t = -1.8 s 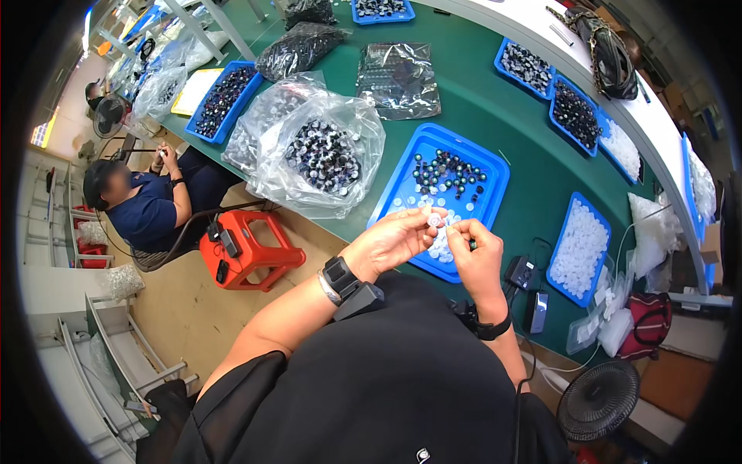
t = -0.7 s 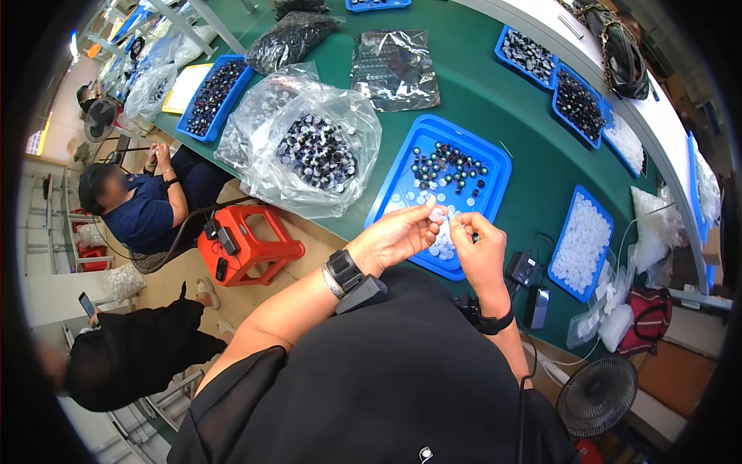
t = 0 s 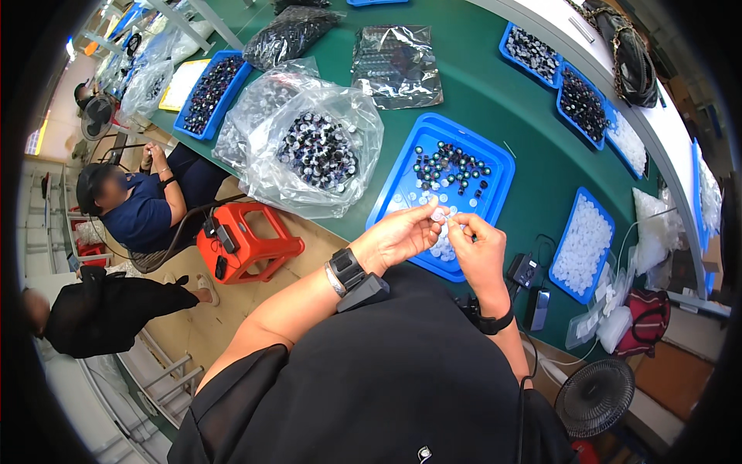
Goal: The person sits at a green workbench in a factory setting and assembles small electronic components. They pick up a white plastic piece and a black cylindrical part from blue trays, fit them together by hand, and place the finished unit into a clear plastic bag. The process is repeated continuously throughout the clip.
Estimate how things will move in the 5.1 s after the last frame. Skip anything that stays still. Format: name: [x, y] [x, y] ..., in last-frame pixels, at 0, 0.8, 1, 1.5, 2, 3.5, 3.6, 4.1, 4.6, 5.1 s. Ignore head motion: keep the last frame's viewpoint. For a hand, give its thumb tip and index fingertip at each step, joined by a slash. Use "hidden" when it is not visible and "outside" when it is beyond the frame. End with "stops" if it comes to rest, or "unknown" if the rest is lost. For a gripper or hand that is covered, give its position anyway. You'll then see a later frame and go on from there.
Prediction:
left hand: [431, 199]/[446, 210] [436, 199]/[446, 212] [435, 200]/[446, 212] [438, 205]/[447, 214] [440, 207]/[449, 210] [437, 208]/[442, 210] [437, 208]/[443, 211] [436, 207]/[445, 214] [439, 212]/[445, 216] [437, 213]/[445, 215]

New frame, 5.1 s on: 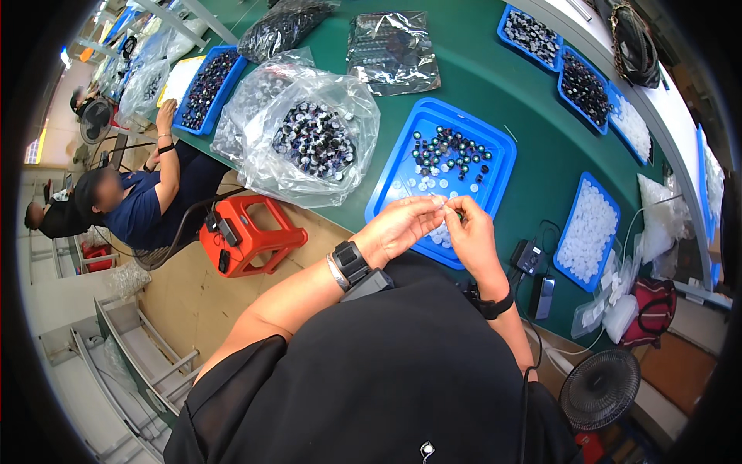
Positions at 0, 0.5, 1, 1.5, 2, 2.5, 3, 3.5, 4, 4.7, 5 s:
white round plastic cap: [439, 202] [442, 203] [436, 199] [434, 205] [434, 203] [437, 207] [434, 206] [434, 211] [437, 209] [432, 213] [431, 216]
left hand: [436, 199]/[444, 200] [438, 200]/[443, 201] [430, 196]/[438, 198] [431, 204]/[435, 206] [429, 201]/[436, 203] [433, 205]/[437, 204] [435, 207]/[434, 203] [438, 217]/[434, 210] [438, 213]/[433, 206] [436, 220]/[430, 212] [436, 222]/[430, 213]

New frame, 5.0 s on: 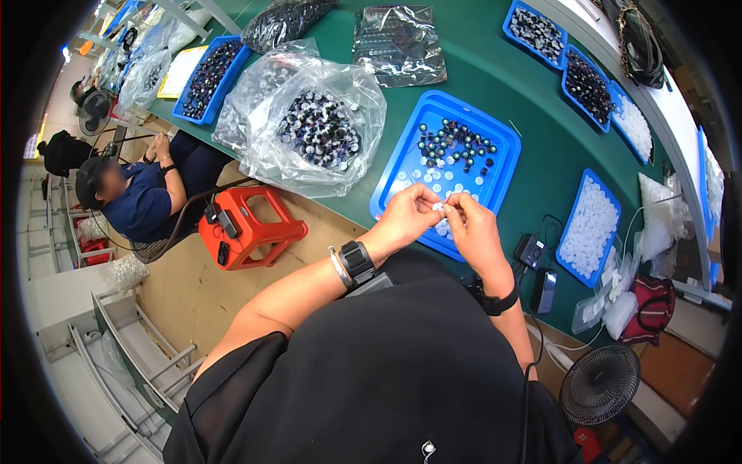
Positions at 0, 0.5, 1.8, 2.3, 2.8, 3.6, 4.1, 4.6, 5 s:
white round plastic cap: [438, 206] [439, 208] [438, 200] [437, 205] [438, 206] [447, 202] [452, 199] stops

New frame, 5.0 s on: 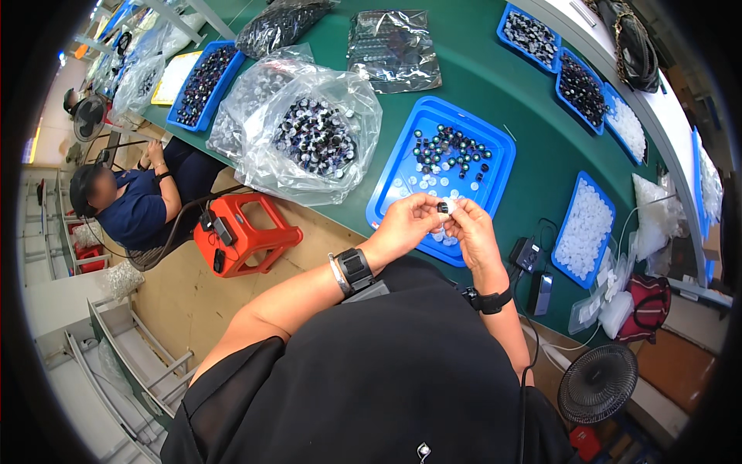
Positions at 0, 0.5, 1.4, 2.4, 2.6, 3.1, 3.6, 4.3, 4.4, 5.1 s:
black cylindrical component: hidden hidden hidden [479, 179] [483, 172] [474, 183] [462, 197] [449, 188] [446, 187] [445, 176]
white round plastic cap: hidden hidden hidden hidden hidden hidden hidden [445, 191] [441, 190] [440, 174]
left hand: [441, 216]/[442, 208] [446, 218]/[446, 212] [431, 205]/[440, 212] [355, 159]/[365, 163] [418, 199]/[419, 197] [431, 212]/[435, 208] [436, 210]/[436, 208] [454, 197]/[453, 191] [451, 194]/[450, 189] [439, 174]/[443, 180]
right hand: [454, 203]/[450, 207] [452, 207]/[454, 210] [435, 216]/[442, 205] [474, 183]/[481, 175] [474, 182]/[480, 177] [466, 194]/[467, 191] [468, 197]/[465, 193] [456, 184]/[456, 190] [454, 185]/[453, 192] [467, 183]/[463, 179]

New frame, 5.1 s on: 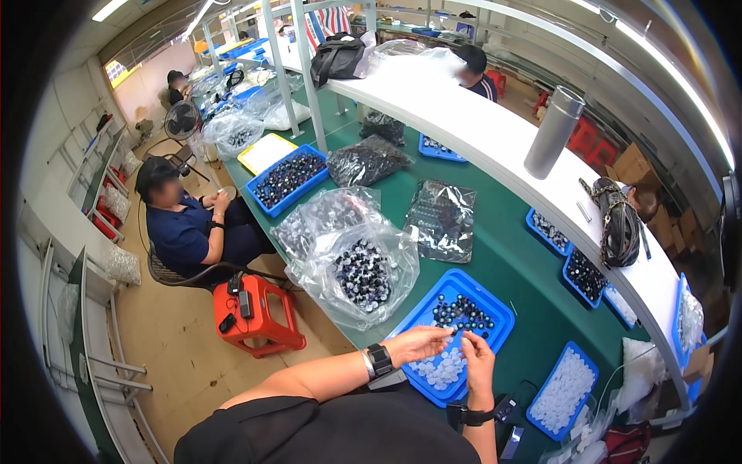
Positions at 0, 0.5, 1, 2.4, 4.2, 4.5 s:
white round plastic cap: [449, 329] [450, 340] [452, 347] [444, 346] [441, 354] [443, 353]
left hand: [448, 329]/[450, 335] [447, 341]/[451, 345] [449, 348]/[452, 351] [440, 340]/[444, 338] [440, 351]/[443, 347] [437, 351]/[442, 352]
right hand: [467, 340]/[465, 337] [457, 338]/[455, 335] [461, 340]/[458, 340] [454, 359]/[456, 361] [448, 357]/[450, 359] [447, 356]/[449, 357]

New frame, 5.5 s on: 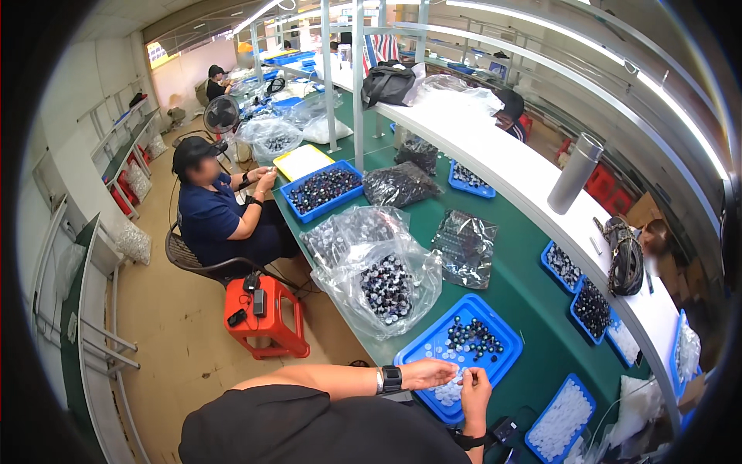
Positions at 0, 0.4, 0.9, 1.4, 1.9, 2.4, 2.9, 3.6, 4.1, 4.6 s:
white round plastic cap: [458, 370] [450, 363] [449, 364] [450, 362] [450, 361] [452, 357] [455, 357] [460, 359] stops
left hand: [454, 368]/[458, 370] [449, 361]/[452, 364] [448, 359]/[451, 363] [449, 360]/[452, 363] [447, 358]/[450, 361] [447, 352]/[449, 356] [452, 352]/[454, 355] [458, 354]/[460, 357] [459, 361]/[460, 354] [460, 366]/[457, 362]
right hand: [466, 373]/[466, 374] [453, 370]/[453, 372] [454, 368]/[454, 371] [455, 367]/[454, 370] [454, 366]/[454, 369] [458, 363]/[459, 366] [460, 363]/[460, 366] [461, 362]/[460, 361] [460, 363]/[464, 359] [465, 358]/[464, 362]

